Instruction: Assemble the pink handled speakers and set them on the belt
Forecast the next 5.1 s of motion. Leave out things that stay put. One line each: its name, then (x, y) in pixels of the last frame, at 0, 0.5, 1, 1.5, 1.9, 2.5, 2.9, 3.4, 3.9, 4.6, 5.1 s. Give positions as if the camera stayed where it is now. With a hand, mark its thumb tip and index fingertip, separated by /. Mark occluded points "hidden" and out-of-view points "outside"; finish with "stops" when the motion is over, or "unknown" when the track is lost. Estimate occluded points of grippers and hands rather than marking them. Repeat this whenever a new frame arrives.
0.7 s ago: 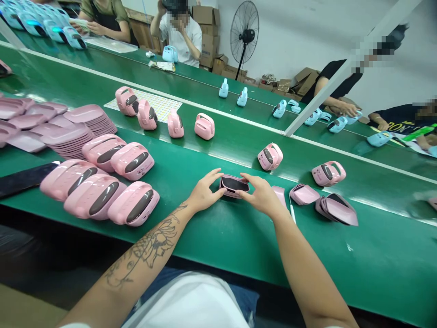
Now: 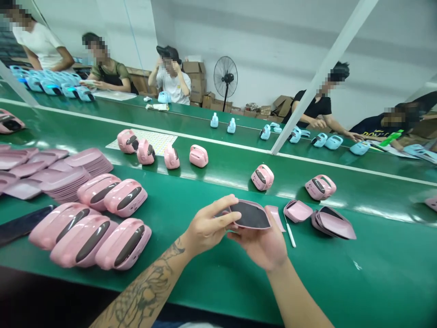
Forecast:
pink handled speaker: (198, 156) (204, 156) (214, 180) (185, 263) (184, 277) (176, 287) (173, 293) (172, 293) (174, 296) (179, 296) (195, 269)
pink speaker cover with black lining: (249, 215) (260, 199) (265, 200) (229, 253) (208, 269) (203, 277) (201, 285) (201, 282) (203, 286) (202, 294) (206, 272)
left hand: (229, 223)/(241, 217) (211, 156)/(203, 149) (203, 168)/(214, 172) (188, 248)/(201, 271) (190, 260)/(202, 255) (200, 289)/(200, 245) (197, 296)/(197, 247) (204, 284)/(203, 248) (206, 291)/(201, 248) (207, 293)/(198, 244) (196, 290)/(194, 232)
right hand: (264, 203)/(237, 205) (274, 195)/(252, 188) (287, 199)/(258, 188) (245, 272)/(229, 225) (197, 311)/(213, 238) (193, 324)/(202, 254) outside/(201, 263) outside/(204, 253) outside/(204, 259) outside/(202, 275) (227, 257)/(204, 247)

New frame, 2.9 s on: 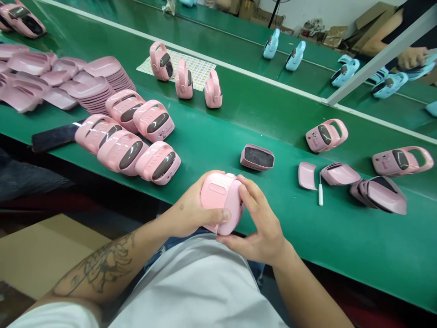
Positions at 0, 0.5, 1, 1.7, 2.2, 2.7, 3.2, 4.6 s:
pink handled speaker: (221, 202) (222, 200) (223, 204) (224, 204) (236, 187) (241, 194) (247, 198) (238, 214)
pink speaker cover with black lining: (233, 207) (233, 205) (234, 208) (233, 214) (238, 198) (235, 212) (239, 218) hidden
left hand: (232, 214)/(227, 177) (238, 206)/(234, 179) (239, 212)/(230, 179) (240, 214)/(228, 175) (233, 209)/(228, 162) (235, 207)/(238, 170) (234, 206)/(238, 170) (232, 227)/(242, 196)
right hand: (219, 238)/(242, 187) (218, 237)/(242, 180) (219, 242)/(243, 185) (220, 237)/(242, 198) (261, 191)/(234, 178) (262, 208)/(244, 184) (267, 214)/(251, 187) (234, 233)/(248, 212)

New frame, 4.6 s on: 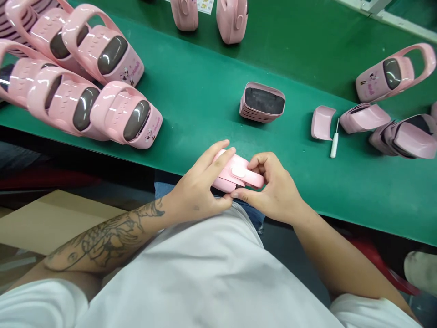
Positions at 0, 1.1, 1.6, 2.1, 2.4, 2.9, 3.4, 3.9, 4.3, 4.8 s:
pink handled speaker: (236, 173) (236, 163) (209, 147) (244, 108) hidden (235, 86) (267, 115) (357, 4) (349, 6) (301, 23)
pink handled speaker: (184, 14) (184, 14) (184, 14) (184, 14) (184, 14) (184, 14) (184, 14) (184, 14) (184, 14) outside
left hand: (229, 189)/(239, 150) (249, 179)/(241, 142) (158, 114)/(197, 134) (152, 80)/(220, 86) unknown
right hand: (232, 194)/(248, 171) (221, 170)/(232, 152) (257, 149)/(225, 134) (225, 112)/(226, 94) (315, 59)/(280, 56) (271, 137)/(269, 69) (307, 124)/(264, 105) (353, 6)/(345, 22) (321, 16)/(347, 3) (302, 32)/(313, 26)

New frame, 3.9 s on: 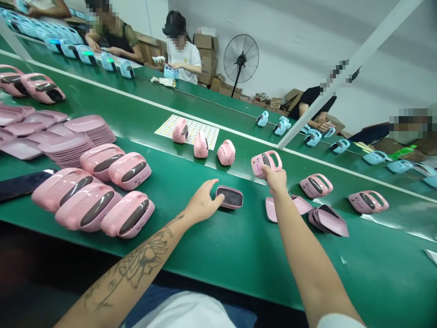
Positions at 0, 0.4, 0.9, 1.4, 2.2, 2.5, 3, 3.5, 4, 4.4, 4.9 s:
pink handled speaker: (266, 164) (265, 158) (250, 157) (272, 161) (279, 174) stops
pink handled speaker: (180, 130) (180, 130) (180, 130) (180, 130) (180, 130) (190, 136) (195, 122) (188, 193) (191, 303) (192, 302) (192, 286)
pink handled speaker: (201, 145) (201, 145) (207, 143) (201, 147) (177, 161) stops
pink handled speaker: (226, 152) (226, 152) (226, 152) (226, 152) (204, 169) (193, 173) (197, 177) stops
pink speaker cover with black lining: (230, 197) (230, 197) (230, 197) (230, 197) (230, 197) (230, 197) (229, 196) (241, 198) (223, 244) (198, 281) (201, 286)
left hand: (225, 195)/(220, 179) (226, 210)/(227, 180) (221, 155)/(203, 142) (207, 155)/(198, 146) (196, 138)/(186, 126) (202, 120)/(194, 114) (202, 110)/(196, 116) (170, 159)/(184, 168) (189, 264)/(208, 272) (181, 262)/(200, 278) (183, 288)/(198, 265)
right hand: (267, 161)/(267, 163) (257, 158)/(267, 154) (251, 160)/(256, 157) (270, 164)/(274, 162) (204, 161)/(208, 161) (191, 168)/(198, 175) (234, 189)/(237, 190) (251, 195)/(254, 197) (238, 244)/(242, 245) (215, 298)/(216, 299) outside/(212, 270)

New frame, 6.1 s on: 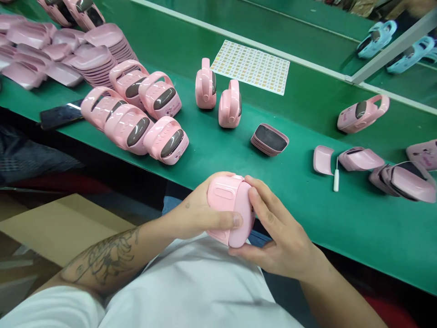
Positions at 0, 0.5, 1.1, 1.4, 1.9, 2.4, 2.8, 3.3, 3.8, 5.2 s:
pink handled speaker: (229, 210) (229, 213) (232, 205) (230, 208) (235, 196) (255, 181) (252, 187) (253, 188) (286, 175) (243, 195)
pink speaker cover with black lining: (242, 215) (241, 218) (244, 209) (243, 213) (242, 206) (252, 198) (245, 207) hidden hidden hidden
left hand: (245, 221)/(240, 180) (246, 221)/(240, 182) (252, 208)/(248, 196) (249, 218)/(241, 178) (247, 206)/(240, 167) (247, 203)/(242, 154) (249, 202)/(243, 160) (220, 166)/(239, 156) (249, 180)/(276, 142) (243, 212)/(248, 173)
right hand: (231, 248)/(250, 189) (230, 249)/(252, 193) (229, 250)/(252, 185) (231, 245)/(253, 191) (227, 239)/(252, 195) (278, 192)/(260, 171) (275, 200)/(255, 177) (259, 223)/(264, 177) (312, 181)/(281, 136) (239, 214)/(249, 176)

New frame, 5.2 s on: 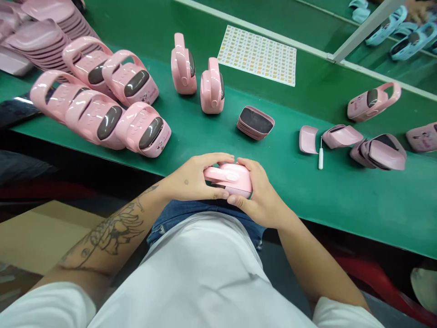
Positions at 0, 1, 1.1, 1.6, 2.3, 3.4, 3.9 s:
pink handled speaker: (229, 179) (225, 174) (223, 173) (230, 174) (259, 177) (330, 36) (330, 36)
pink handled speaker: (212, 87) (212, 87) (212, 87) (212, 87) (212, 87) (206, 77) (226, 89)
left hand: (231, 197)/(234, 158) (235, 194)/(229, 170) (229, 195)/(228, 168) (237, 197)/(233, 165) (245, 197)/(248, 164) (219, 92)/(206, 90) (232, 100)/(226, 98)
right hand: (227, 200)/(235, 160) (230, 191)/(225, 165) (233, 197)/(233, 160) (237, 198)/(238, 162) (257, 199)/(269, 169) (276, 110)/(271, 116) (271, 119)/(267, 121)

